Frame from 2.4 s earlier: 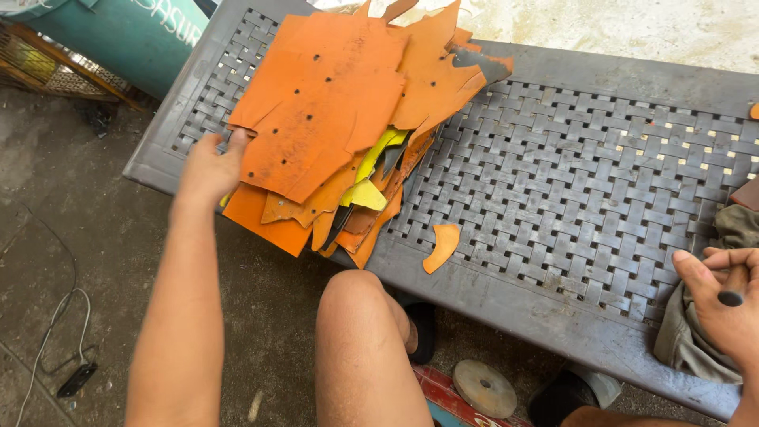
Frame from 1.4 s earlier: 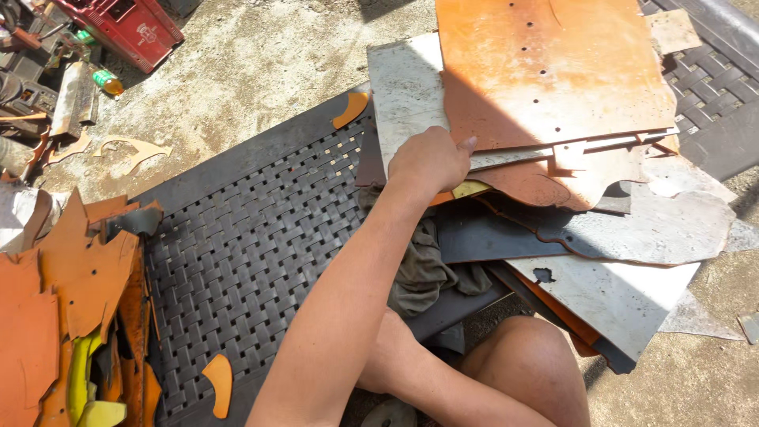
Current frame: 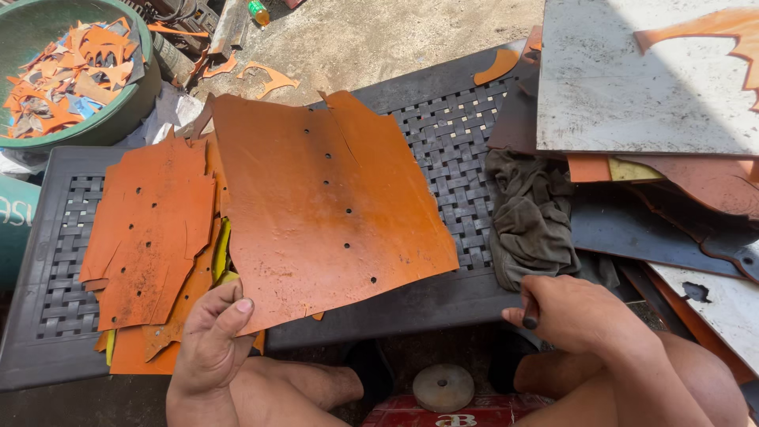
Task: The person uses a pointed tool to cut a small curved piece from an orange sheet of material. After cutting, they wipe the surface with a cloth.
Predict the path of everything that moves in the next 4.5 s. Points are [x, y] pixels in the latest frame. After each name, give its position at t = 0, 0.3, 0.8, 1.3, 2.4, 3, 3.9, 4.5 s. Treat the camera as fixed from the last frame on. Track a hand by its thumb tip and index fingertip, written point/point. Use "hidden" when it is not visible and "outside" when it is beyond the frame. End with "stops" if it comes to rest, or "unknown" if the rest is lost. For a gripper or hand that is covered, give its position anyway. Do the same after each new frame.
squarish orange sheet with a row of holes: [334, 208] [370, 241] [395, 220] [407, 233] stops
dark olive cloth: [530, 216] [530, 216] [530, 216] [530, 216] [521, 249] [517, 225] [435, 188] [435, 188]
pointed tool with brown handle: [531, 313] [575, 266] [593, 272] [532, 272] [301, 261] stops
left hand: [241, 303]/[261, 290] [297, 318]/[307, 321] [319, 301]/[328, 303] [322, 309]/[311, 316] [327, 287]/[322, 267] [340, 290]/[337, 262] [341, 285]/[337, 257] [342, 285]/[338, 256]
right hand: [506, 315]/[538, 314] [528, 259]/[559, 262] [536, 260]/[556, 260] [492, 266]/[498, 251] [483, 273]/[510, 242] [475, 240]/[485, 202] [412, 216]/[424, 183] [422, 202]/[429, 175]

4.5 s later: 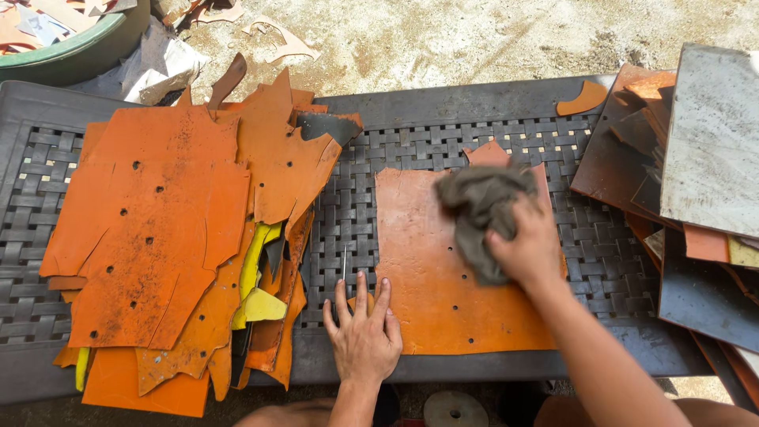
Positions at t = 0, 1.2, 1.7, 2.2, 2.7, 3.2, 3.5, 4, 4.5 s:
dark olive cloth: [486, 216] [428, 165] [466, 252] [510, 391] [493, 272] [579, 319] [540, 307] [476, 279] [552, 334]
left hand: [388, 315]/[386, 280] [389, 320]/[387, 285] [376, 322]/[349, 286] [371, 324]/[363, 292] [391, 312]/[399, 288] [396, 307]/[402, 279] [396, 305]/[403, 276] [399, 308]/[395, 270] [419, 302]/[406, 276]
right hand: [490, 234]/[505, 206] [432, 188]/[440, 164] [474, 274]/[485, 246] [535, 402]/[518, 374] [513, 317]/[490, 296] [608, 322]/[587, 297] [551, 342]/[538, 310] [487, 289]/[483, 249] [556, 314]/[566, 301]

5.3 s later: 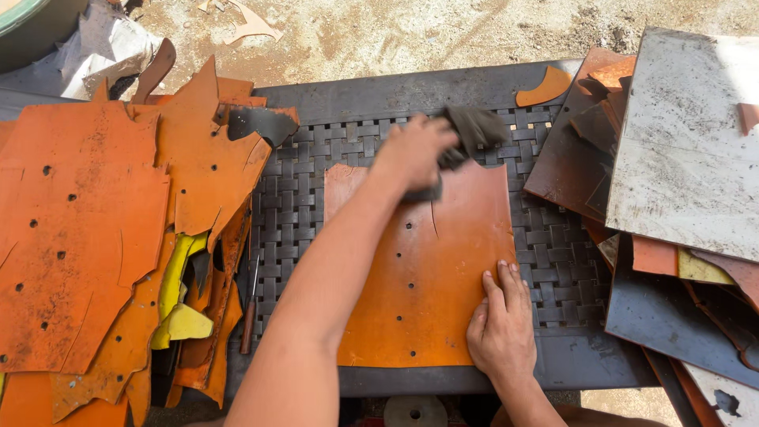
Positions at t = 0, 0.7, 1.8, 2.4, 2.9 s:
dark olive cloth: [460, 140] [365, 276] outside [428, 277] [568, 315]
left hand: [429, 172]/[453, 142] [405, 328]/[393, 292] outside/[449, 425] [378, 329]/[356, 284] [376, 332]/[353, 285]
right hand: [486, 305]/[489, 274] [487, 300]/[488, 276] [482, 304]/[487, 282] [406, 321]/[415, 270] [548, 315]/[564, 300]

